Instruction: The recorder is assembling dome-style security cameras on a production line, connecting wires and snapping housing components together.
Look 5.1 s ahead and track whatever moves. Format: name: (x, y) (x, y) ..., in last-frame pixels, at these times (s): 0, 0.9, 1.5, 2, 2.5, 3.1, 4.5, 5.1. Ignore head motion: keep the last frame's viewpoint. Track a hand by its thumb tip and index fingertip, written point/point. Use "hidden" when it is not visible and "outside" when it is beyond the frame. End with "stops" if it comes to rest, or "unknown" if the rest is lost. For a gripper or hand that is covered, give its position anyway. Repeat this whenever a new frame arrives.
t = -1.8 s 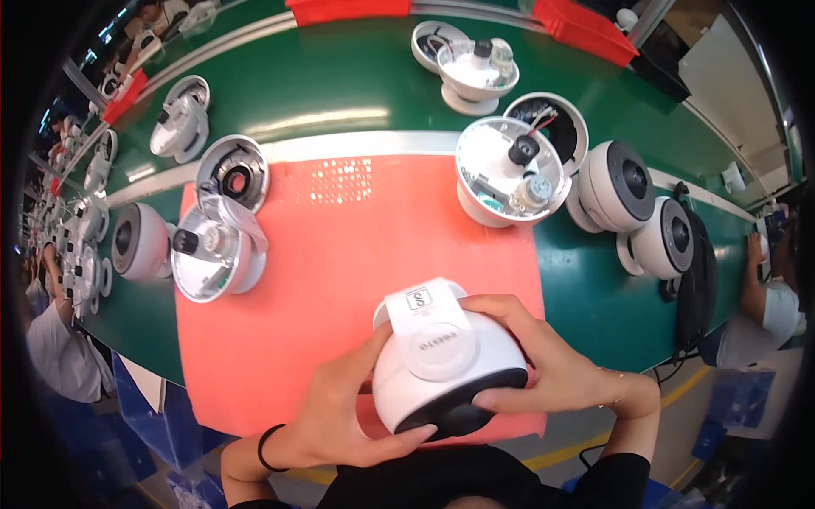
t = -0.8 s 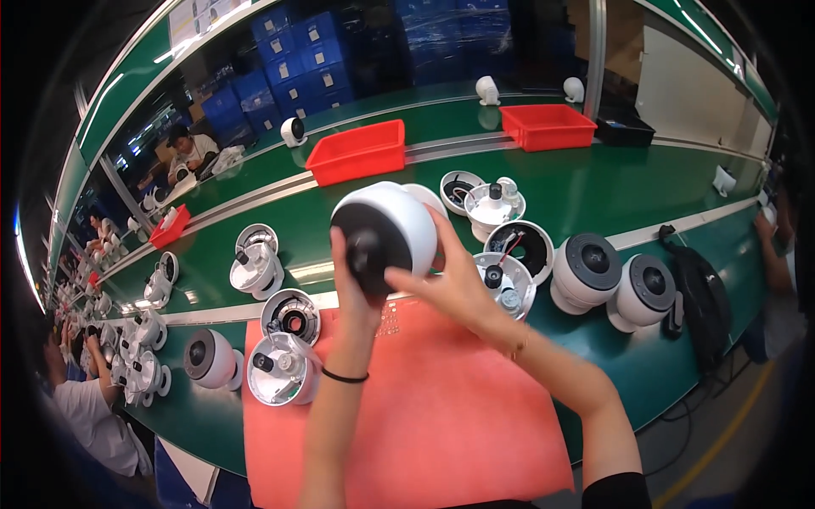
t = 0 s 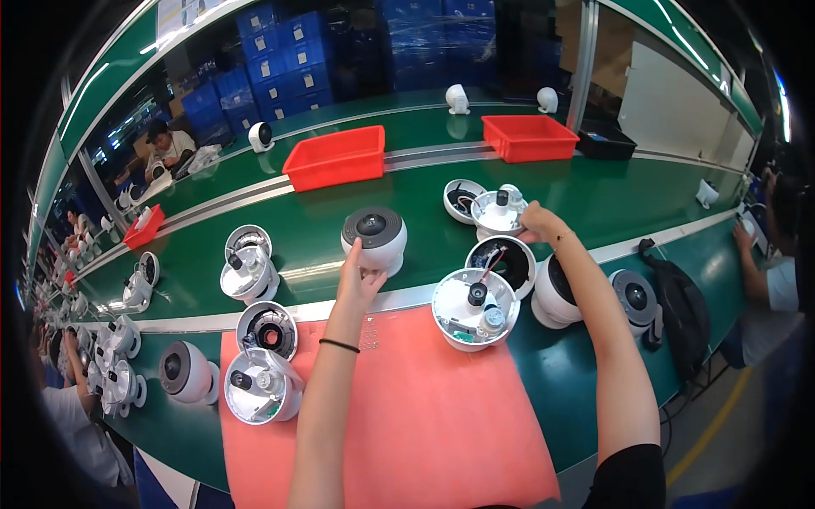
white dome security camera: (374, 239) (582, 201) stops
white dome security camera: (494, 211) (403, 390) (421, 416) (418, 427) (414, 443) (426, 441) (424, 451) (413, 446)
left hand: (360, 242)/(357, 249) (335, 433)/(395, 436) (349, 501)/(399, 485) (379, 483)/(350, 438) (400, 483)/(418, 464) (377, 484)/(372, 469) (401, 481)/(350, 478) (399, 478)/(351, 477)
right hand: (519, 218)/(525, 216) (431, 330)/(401, 312) outside outside (464, 495)/(433, 475) (447, 427)/(433, 398) (434, 422)/(451, 405) (425, 479)/(384, 466)

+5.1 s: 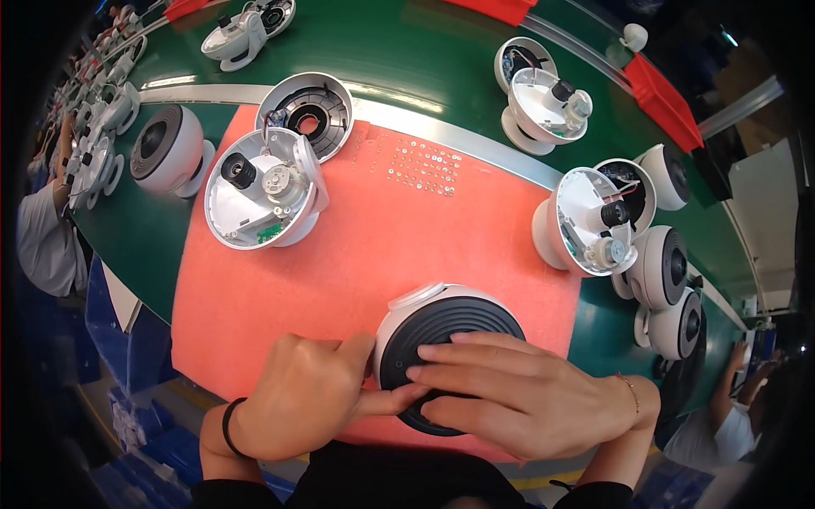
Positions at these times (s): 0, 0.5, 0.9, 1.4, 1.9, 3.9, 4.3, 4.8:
white dome security camera: (448, 356) (447, 354) (462, 332) (443, 169) (500, 63) (651, 175) stops
white dome security camera: (545, 102) (545, 102) (545, 102) (545, 102) (545, 102) (443, 343) (434, 331) (474, 343)
left hand: (414, 396)/(349, 373) (409, 383)/(362, 347) (444, 413)/(429, 288) (329, 185)/(392, 122) (421, 17)/(474, 28) (275, 281)/(369, 284) (256, 371)/(328, 323) (406, 452)/(446, 443)
right hand: (471, 427)/(431, 397) (484, 354)/(489, 290) (465, 403)/(497, 292) (446, 310)/(572, 137) (500, 144)/(593, 64) (532, 304)/(478, 251) (422, 452)/(380, 400) (529, 458)/(524, 449)

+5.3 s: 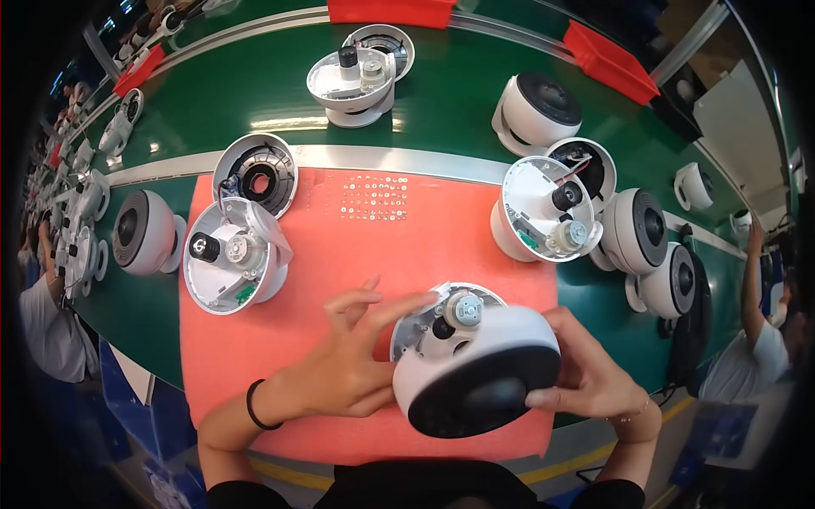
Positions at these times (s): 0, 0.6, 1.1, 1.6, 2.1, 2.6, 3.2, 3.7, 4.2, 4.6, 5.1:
white dome security camera: (471, 363) (462, 350) (469, 346) (463, 346) (467, 349) (469, 327) hidden (446, 59) (544, 81) stops
white dome security camera: (357, 76) (357, 76) (357, 76) (357, 76) (357, 76) (357, 76) (357, 76) (357, 76) (563, 102) (617, 100) (609, 152)
open white dome security camera: (550, 206) (550, 206) (550, 206) (550, 206) (550, 206) (550, 206) (550, 206) (541, 206) (541, 234) (557, 232) (557, 232)
left hand: (407, 385)/(419, 366) (441, 398)/(395, 349) (422, 383)/(369, 361) (435, 378)/(366, 361) (432, 368)/(414, 332) (438, 374)/(407, 250) (311, 89)/(364, 71) (397, 57)/(371, 85) (520, 105)/(495, 105) (526, 96)/(524, 100) (358, 95)/(394, 108)
right hand: (525, 403)/(518, 343) (513, 381)/(505, 338) (514, 317)/(531, 316) (483, 387)/(475, 334) (495, 346)/(489, 279) (450, 353)/(499, 231) (418, 200)/(496, 75) (525, 206)/(546, 121) (544, 293)/(541, 255) (593, 340)/(626, 258) (584, 317)/(604, 293)

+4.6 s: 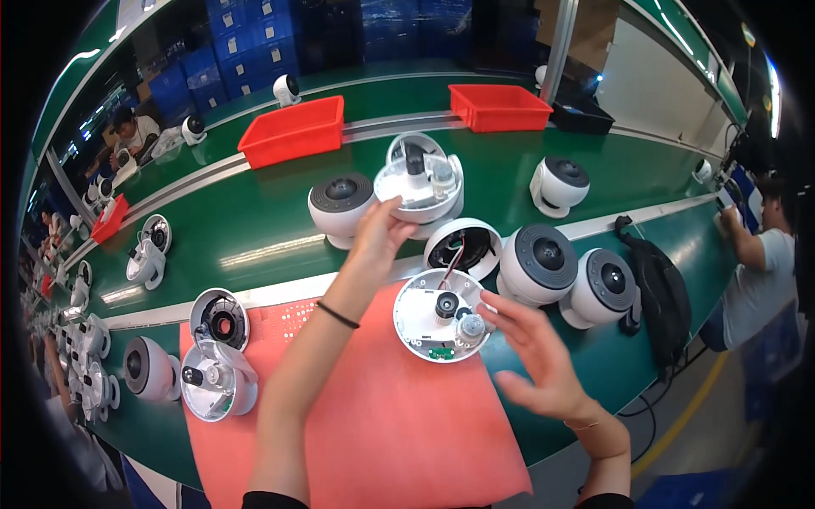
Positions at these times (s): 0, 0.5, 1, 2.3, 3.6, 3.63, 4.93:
white dome security camera: (419, 182) (315, 277) (232, 391) (334, 480) (326, 481) (328, 481) (315, 488)
left hand: (396, 196)/(401, 197) (243, 268)/(276, 263) (200, 305)/(229, 307) outside outside outside outside/(321, 492)
right hand: (484, 387)/(485, 308) (460, 372)/(455, 350) (427, 388)/(422, 398) outside/(423, 498) outside/(387, 499) outside/(391, 503) (414, 506)/(387, 463)

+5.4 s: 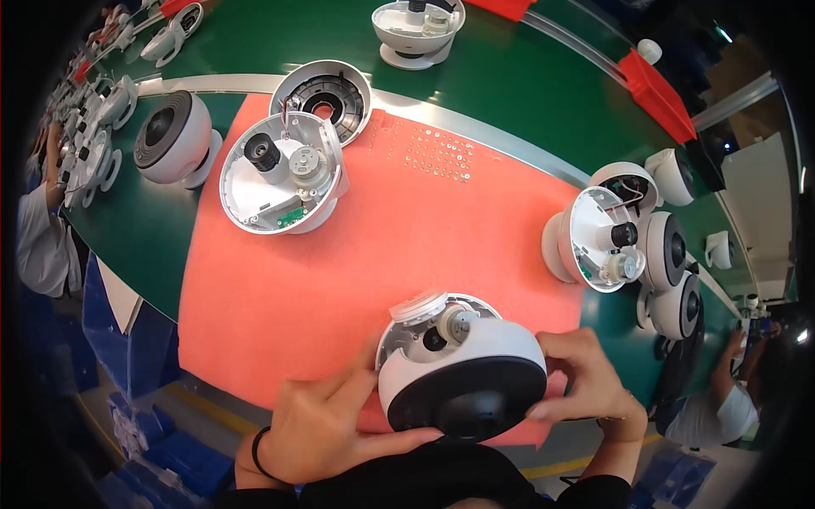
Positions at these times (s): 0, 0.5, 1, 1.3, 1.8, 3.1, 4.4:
white dome security camera: (456, 366) (448, 365) (443, 366) (441, 366) (466, 317) (461, 48) (595, 90)
white dome security camera: (418, 31) (418, 31) (418, 31) (418, 31) (418, 31) (418, 31) (532, 214)
left hand: (427, 432)/(383, 363) (421, 416)/(352, 396) (422, 415)/(349, 398) (407, 406)/(347, 385) (451, 396)/(423, 268) (456, 32)/(455, 49) (486, 140)/(508, 108)
right hand: (522, 410)/(515, 358) (491, 330)/(512, 320) (469, 413)/(466, 367) (475, 416)/(461, 362) (467, 385)/(501, 263) (759, 288)/(772, 243) (649, 359)/(660, 362)

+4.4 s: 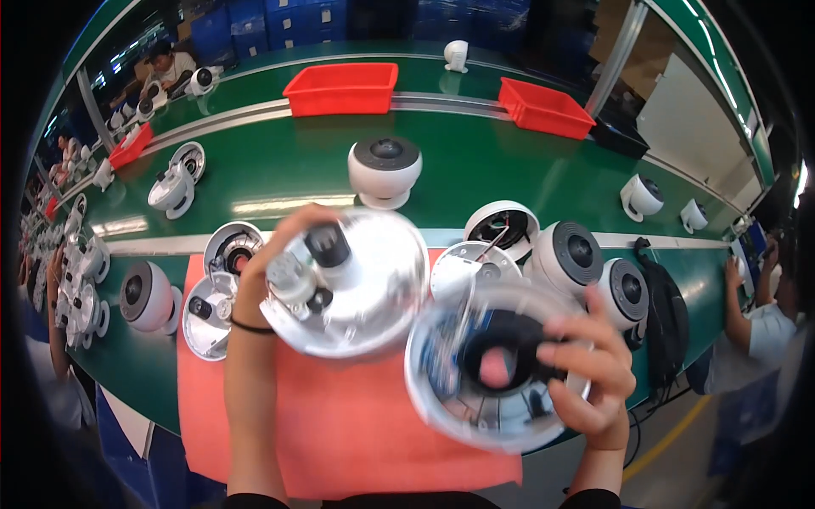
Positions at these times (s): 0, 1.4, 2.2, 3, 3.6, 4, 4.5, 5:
white dome security camera: (376, 299) (376, 426) (377, 428) (353, 392) (329, 305) (379, 178) (455, 172) (455, 172)
white dome security camera: (176, 182) (176, 182) (176, 182) (176, 182) (176, 182) (176, 182) (284, 158) (314, 166)
left hand: (331, 257)/(342, 225) (364, 468)/(310, 458) (362, 467)/(309, 457) (362, 446)/(321, 359) (266, 308)/(279, 257) (326, 168)/(349, 174) (295, 159)/(295, 172) (301, 188)/(306, 187)
right hand: (548, 376)/(549, 376) (400, 403)/(428, 389) (400, 483)/(374, 460) (368, 425)/(386, 341) (350, 354)/(374, 231) (338, 300)/(386, 237) (338, 378)/(325, 334) (344, 361)/(329, 319)

